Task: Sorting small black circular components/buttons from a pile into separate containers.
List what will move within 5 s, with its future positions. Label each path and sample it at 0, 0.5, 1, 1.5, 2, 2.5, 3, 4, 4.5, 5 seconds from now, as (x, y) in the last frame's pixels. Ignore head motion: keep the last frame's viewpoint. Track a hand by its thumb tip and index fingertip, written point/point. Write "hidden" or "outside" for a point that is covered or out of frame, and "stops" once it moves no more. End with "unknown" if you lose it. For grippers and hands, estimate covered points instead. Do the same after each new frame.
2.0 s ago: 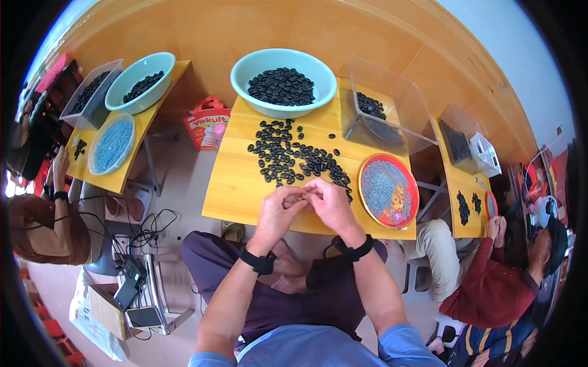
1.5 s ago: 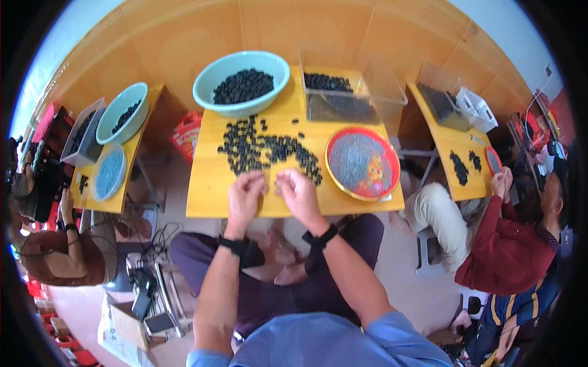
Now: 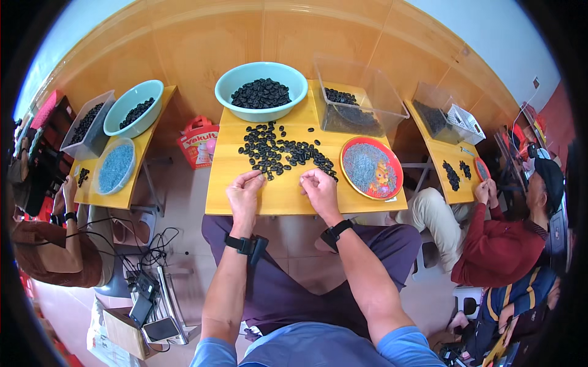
small black plastic insert: hidden hidden hidden hidden (270, 187) (277, 190) (277, 188) (272, 187) (282, 190) (288, 192)
left hand: (261, 176)/(258, 172) (273, 175)/(273, 171) (269, 177)/(270, 173) (265, 182)/(265, 179) (268, 189)/(268, 186) (274, 192)/(273, 188) (275, 192)/(274, 188) (270, 188)/(270, 185) (279, 192)/(279, 188) (285, 194)/(286, 189)
right hand: (303, 179)/(303, 179) (297, 178)/(297, 178) (294, 179)/(295, 180) (289, 185)/(290, 185) (363, 183)/(362, 181) (380, 187)/(376, 185) (384, 184)/(385, 184) (385, 185)/(386, 185) (295, 192)/(296, 190) (295, 194)/(296, 192)

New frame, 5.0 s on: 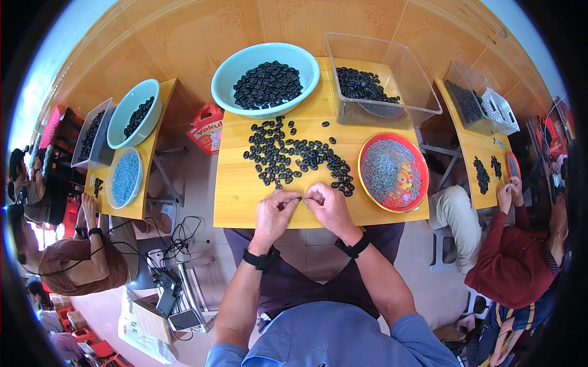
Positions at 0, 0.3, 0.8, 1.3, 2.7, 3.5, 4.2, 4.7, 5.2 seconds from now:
small black plastic insert: (300, 198) (300, 200) (301, 198) (300, 196) (294, 193) (310, 193) (314, 193) stops
black oval plastic shell: hidden hidden hidden hidden (323, 184) (318, 196) (324, 193) (319, 194) (319, 193)
left hand: (296, 201)/(298, 195) (296, 201)/(298, 195) (298, 200)/(298, 195) (297, 199)/(296, 195) (291, 194)/(290, 190) (308, 195)/(309, 189) stops
right hand: (307, 200)/(309, 197) (307, 200)/(309, 198) (307, 199)/(308, 194) (306, 198)/(308, 195) (326, 187)/(324, 180) (320, 199)/(322, 192) (328, 193)/(326, 188) (323, 196)/(319, 188) (324, 195)/(320, 188)

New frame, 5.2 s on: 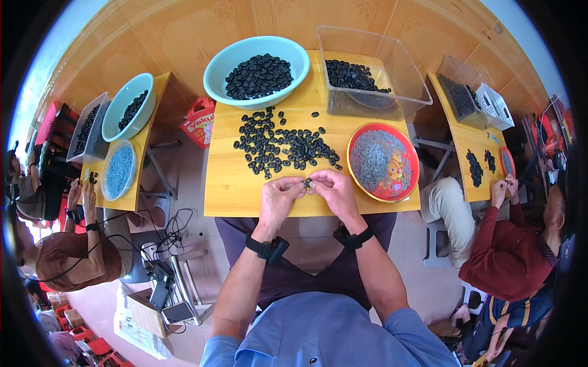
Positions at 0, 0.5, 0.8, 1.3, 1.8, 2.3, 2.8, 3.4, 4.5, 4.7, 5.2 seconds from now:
left hand: (303, 184)/(303, 181) (303, 183)/(302, 180) (306, 189)/(304, 181) (311, 197)/(306, 183) (311, 194)/(304, 189) (290, 189)/(284, 181) (282, 177)/(273, 172) (261, 179)/(257, 179) (283, 182)/(283, 177) stops
right hand: (314, 185)/(310, 178) (312, 182)/(310, 179) (312, 182)/(310, 177) (309, 185)/(312, 181) (309, 188)/(311, 186) (312, 168)/(310, 165) outside outside (397, 180)/(394, 180) (396, 181)/(394, 181) (339, 181)/(341, 181)

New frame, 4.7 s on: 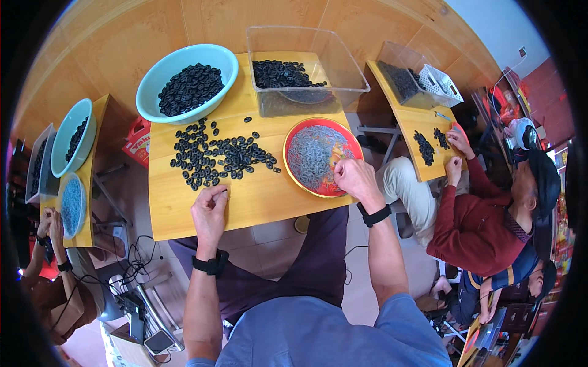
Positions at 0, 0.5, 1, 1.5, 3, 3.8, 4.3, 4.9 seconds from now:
right hand: (342, 174)/(340, 174) (280, 185)/(282, 184) (346, 159)/(348, 157) (251, 197)/(263, 162) (270, 182)/(267, 180) (269, 182)/(268, 181) (268, 180)/(268, 178) (245, 183)/(241, 184)

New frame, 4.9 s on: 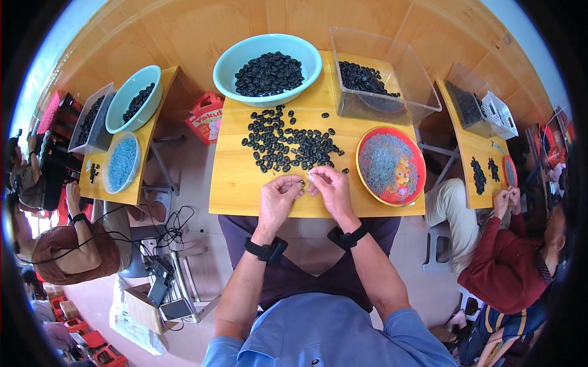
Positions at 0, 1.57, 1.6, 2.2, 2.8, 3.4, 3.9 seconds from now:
right hand: (312, 175)/(308, 175) (307, 178)/(305, 182) (307, 178)/(305, 181) (327, 176)/(333, 174) (329, 186)/(333, 182) (314, 195)/(313, 189) (317, 192)/(317, 182)

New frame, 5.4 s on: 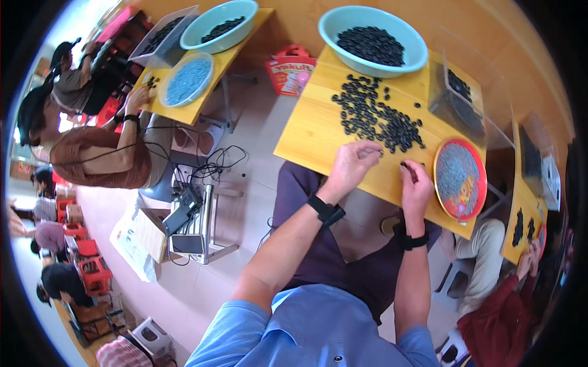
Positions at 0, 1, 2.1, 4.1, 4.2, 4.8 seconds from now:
small black plastic insert: (380, 152) (375, 160) (380, 157) (383, 164) stops
black oval plastic shell: (403, 164) (387, 165) stops
left hand: (376, 153)/(377, 147) (372, 162)/(373, 157) (377, 158)/(379, 151) (380, 166)/(380, 160) stops
right hand: (404, 168)/(404, 161) (389, 168)/(390, 162) stops

